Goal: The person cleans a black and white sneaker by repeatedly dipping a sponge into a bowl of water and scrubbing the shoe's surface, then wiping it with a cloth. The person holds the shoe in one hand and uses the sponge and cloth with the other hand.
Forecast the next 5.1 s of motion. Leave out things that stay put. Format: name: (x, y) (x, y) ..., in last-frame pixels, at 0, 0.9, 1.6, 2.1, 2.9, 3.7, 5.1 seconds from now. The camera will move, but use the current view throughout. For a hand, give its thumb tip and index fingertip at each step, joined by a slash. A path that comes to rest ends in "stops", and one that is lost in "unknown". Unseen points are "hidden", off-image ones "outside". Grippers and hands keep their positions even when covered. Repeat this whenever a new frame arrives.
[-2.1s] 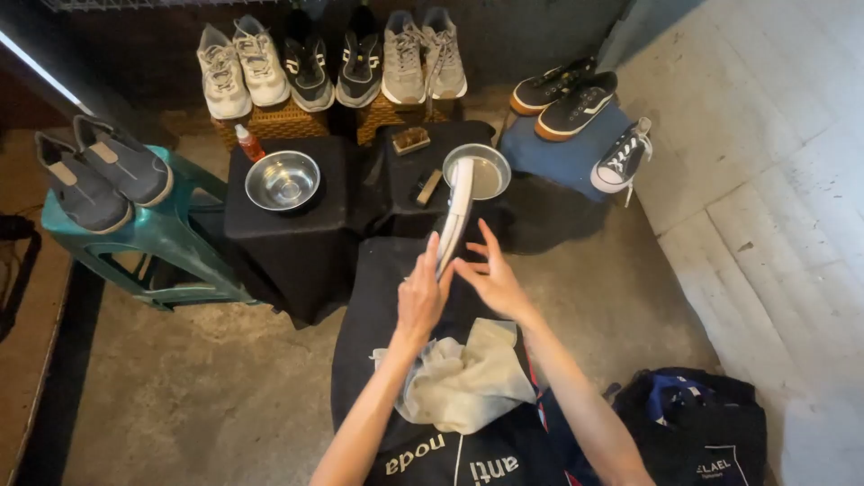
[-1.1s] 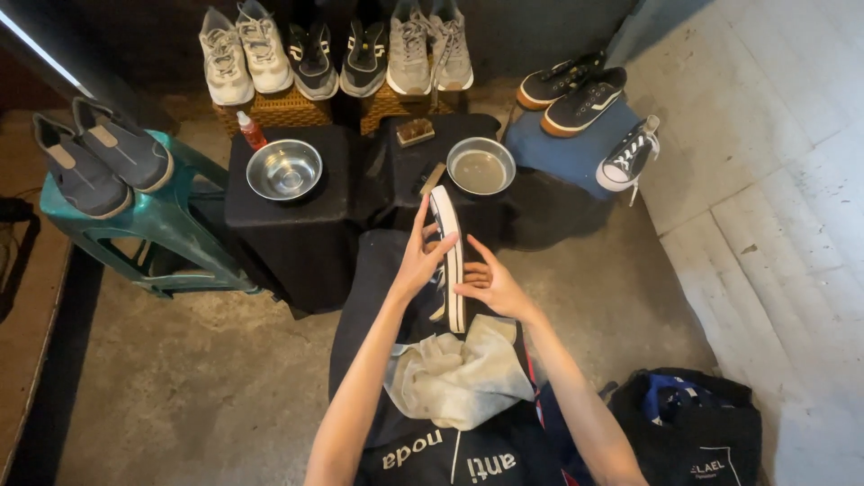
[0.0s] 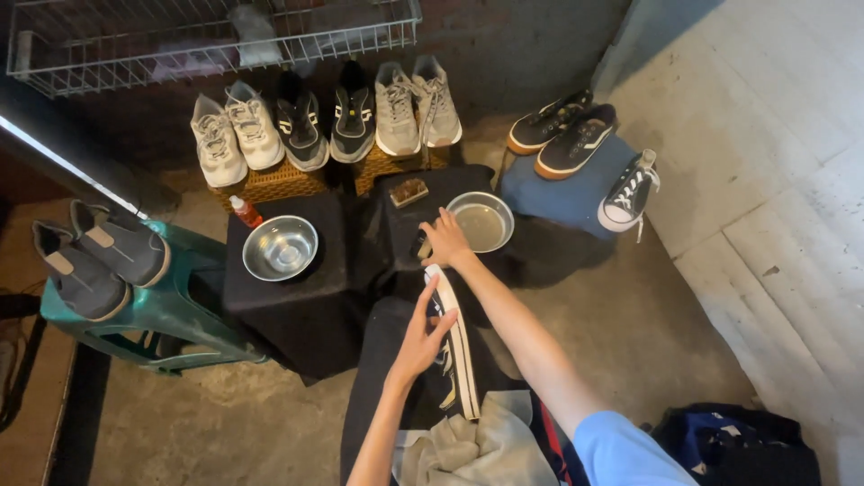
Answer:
black and white canvas sneaker: (454, 343) (462, 339) (463, 337) (468, 339) (470, 338) (470, 342) (477, 345)
wooden block scrub brush: (425, 247) (475, 224) (480, 215) (481, 221) (484, 209) (485, 227) (485, 320)
left hand: (457, 309)/(438, 273) (463, 308)/(459, 276) (493, 345)/(468, 279) (498, 349)/(472, 283) (498, 344)/(478, 286) (499, 356)/(477, 290) (505, 379)/(476, 285)
right hand: (422, 265)/(421, 225) (457, 237)/(478, 209) (466, 225)/(490, 196) (466, 231)/(487, 199) (469, 217)/(495, 186) (472, 238)/(496, 206) (491, 338)/(473, 277)

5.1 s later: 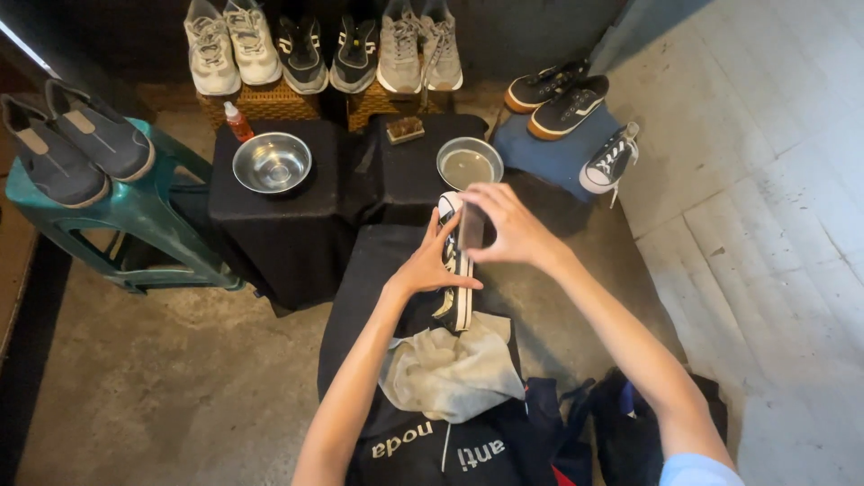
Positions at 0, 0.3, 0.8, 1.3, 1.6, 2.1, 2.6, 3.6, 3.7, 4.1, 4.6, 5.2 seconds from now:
wooden block scrub brush: (471, 227) (468, 254) (467, 234) (467, 254) (477, 229) (472, 254) (477, 232) (472, 216) (469, 240) (471, 222) (472, 231) (464, 247)
left hand: (480, 293)/(462, 210) (477, 292)/(463, 209) (480, 292)/(462, 210) (477, 290)/(461, 210) (481, 291)/(463, 209) (478, 288)/(463, 210) (482, 290)/(463, 209) (473, 296)/(461, 207) (467, 298)/(458, 207) stops
right hand: (470, 259)/(461, 198) (466, 285)/(456, 231) (461, 264)/(460, 211) (470, 287)/(454, 228) (474, 261)/(465, 203) (475, 288)/(460, 229) (472, 264)/(466, 208) (466, 247)/(466, 196) (467, 270)/(462, 220) (463, 255)/(464, 207) (462, 262)/(464, 215) (457, 277)/(460, 227)

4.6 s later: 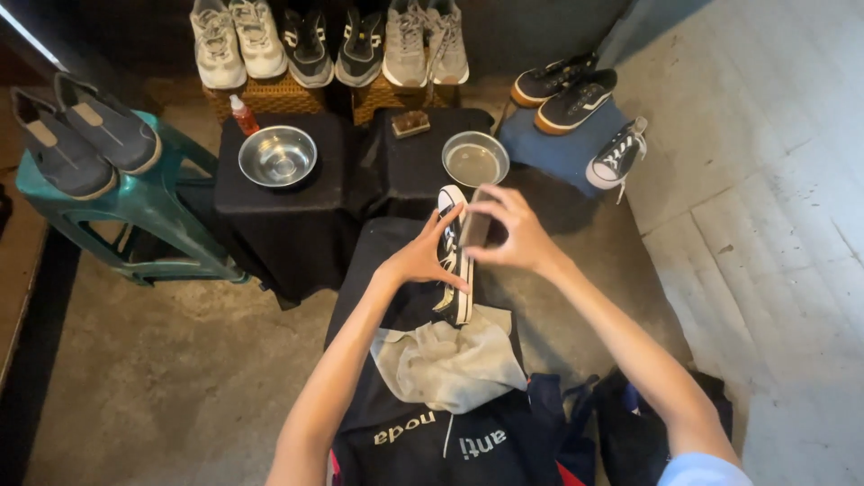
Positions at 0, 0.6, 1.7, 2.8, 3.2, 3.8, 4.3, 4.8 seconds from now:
wooden block scrub brush: (477, 225) (469, 242) (479, 207) (467, 229) (465, 227) (470, 220) (475, 252) (470, 277)
right hand: (467, 257)/(469, 209) (462, 272)/(465, 221) (460, 226)/(488, 182) (451, 258)/(469, 203) (456, 258)/(459, 201) (457, 249)/(467, 198) (468, 286)/(472, 228) (468, 309)/(463, 258)

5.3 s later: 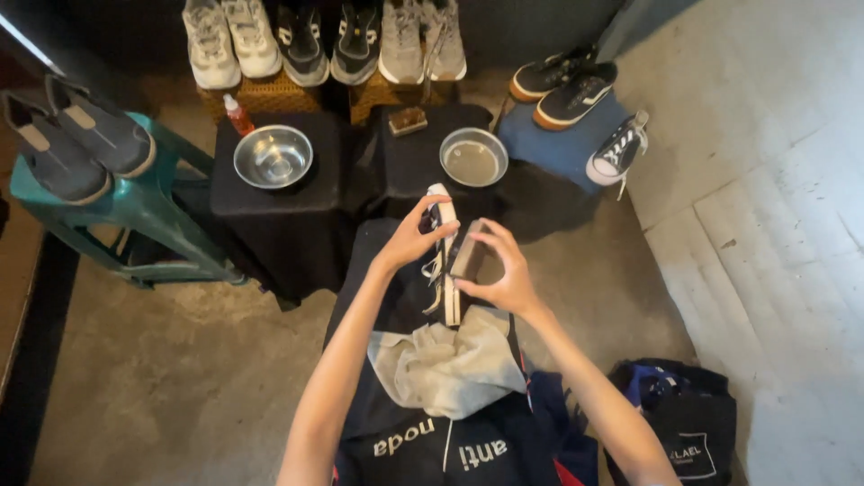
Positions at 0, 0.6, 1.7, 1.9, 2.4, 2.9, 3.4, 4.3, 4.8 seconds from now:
black and white canvas sneaker: (444, 255) (432, 232) (433, 224) (433, 224) (434, 229) (434, 215) stops
wooden block scrub brush: (468, 252) (452, 203) (457, 236) (456, 241) (452, 240) (458, 217) (462, 243) (471, 249) (472, 227)
left hand: (456, 228)/(451, 199) (446, 187)/(435, 166) (444, 184)/(437, 163) (446, 191)/(441, 171) (451, 208)/(448, 176) (447, 185)/(433, 158) (448, 195)/(432, 166) (445, 190)/(430, 166) (439, 183)/(427, 164)
right hand: (453, 286)/(470, 236) (440, 236)/(449, 186) (453, 262)/(446, 217) (452, 274)/(443, 225) (446, 273)/(439, 223) (450, 252)/(448, 206) (448, 274)/(453, 227) (452, 276)/(471, 230) (454, 254)/(471, 209)

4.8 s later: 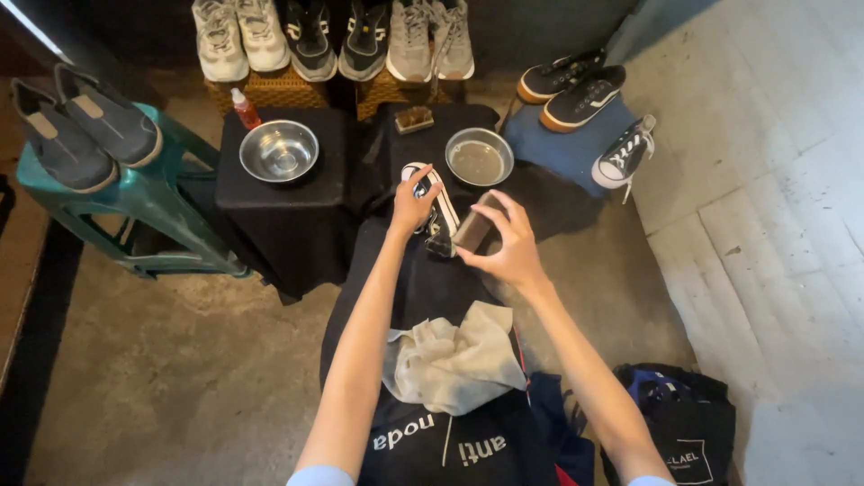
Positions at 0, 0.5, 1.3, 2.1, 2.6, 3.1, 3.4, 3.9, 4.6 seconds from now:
wooden block scrub brush: (475, 225) (479, 235) (475, 249) (482, 222) (459, 218) (457, 206) (454, 281) (456, 265) (452, 170)
left hand: (443, 181)/(432, 162) (442, 180)/(436, 165) (446, 184)/(443, 170) (450, 189)/(445, 171) (452, 193)/(449, 174) (450, 196)/(449, 177) (444, 202)/(441, 180) (449, 249)/(445, 195) (450, 274)/(436, 193)
right hand: (457, 252)/(474, 207) (462, 258)/(483, 216) (449, 268)/(490, 221) (461, 243)/(494, 196) (442, 246)/(458, 194) (443, 233)/(456, 183) (448, 315)/(447, 258) (449, 300)/(451, 238) (435, 198)/(449, 145)

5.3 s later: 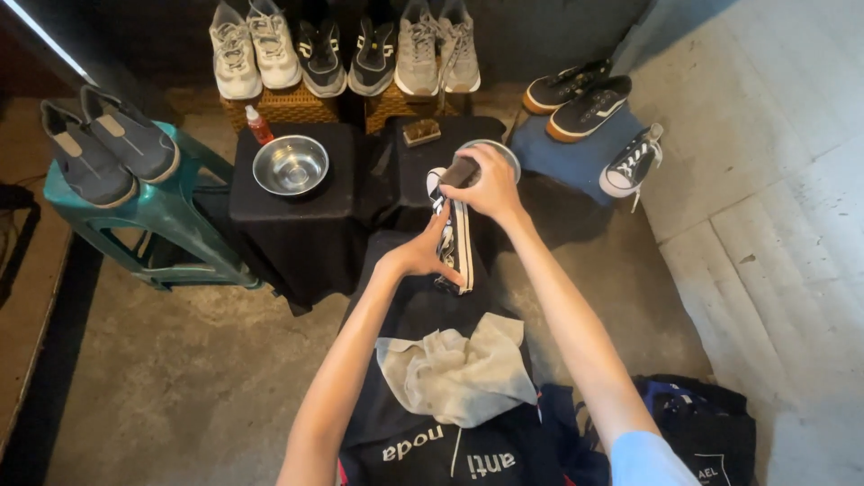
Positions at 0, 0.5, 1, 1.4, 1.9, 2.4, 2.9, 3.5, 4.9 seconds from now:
wooden block scrub brush: (458, 173) (470, 250) (466, 206) (470, 214) (471, 255) (468, 203) (474, 258) (473, 265) (449, 166)
right hand: (440, 190)/(458, 152) (457, 279)/(466, 232) (448, 228)/(464, 186) (452, 236)/(467, 194) (457, 280)/(470, 235) (449, 220)/(469, 182) (457, 286)/(467, 241) (455, 288)/(471, 245) (442, 170)/(457, 141)

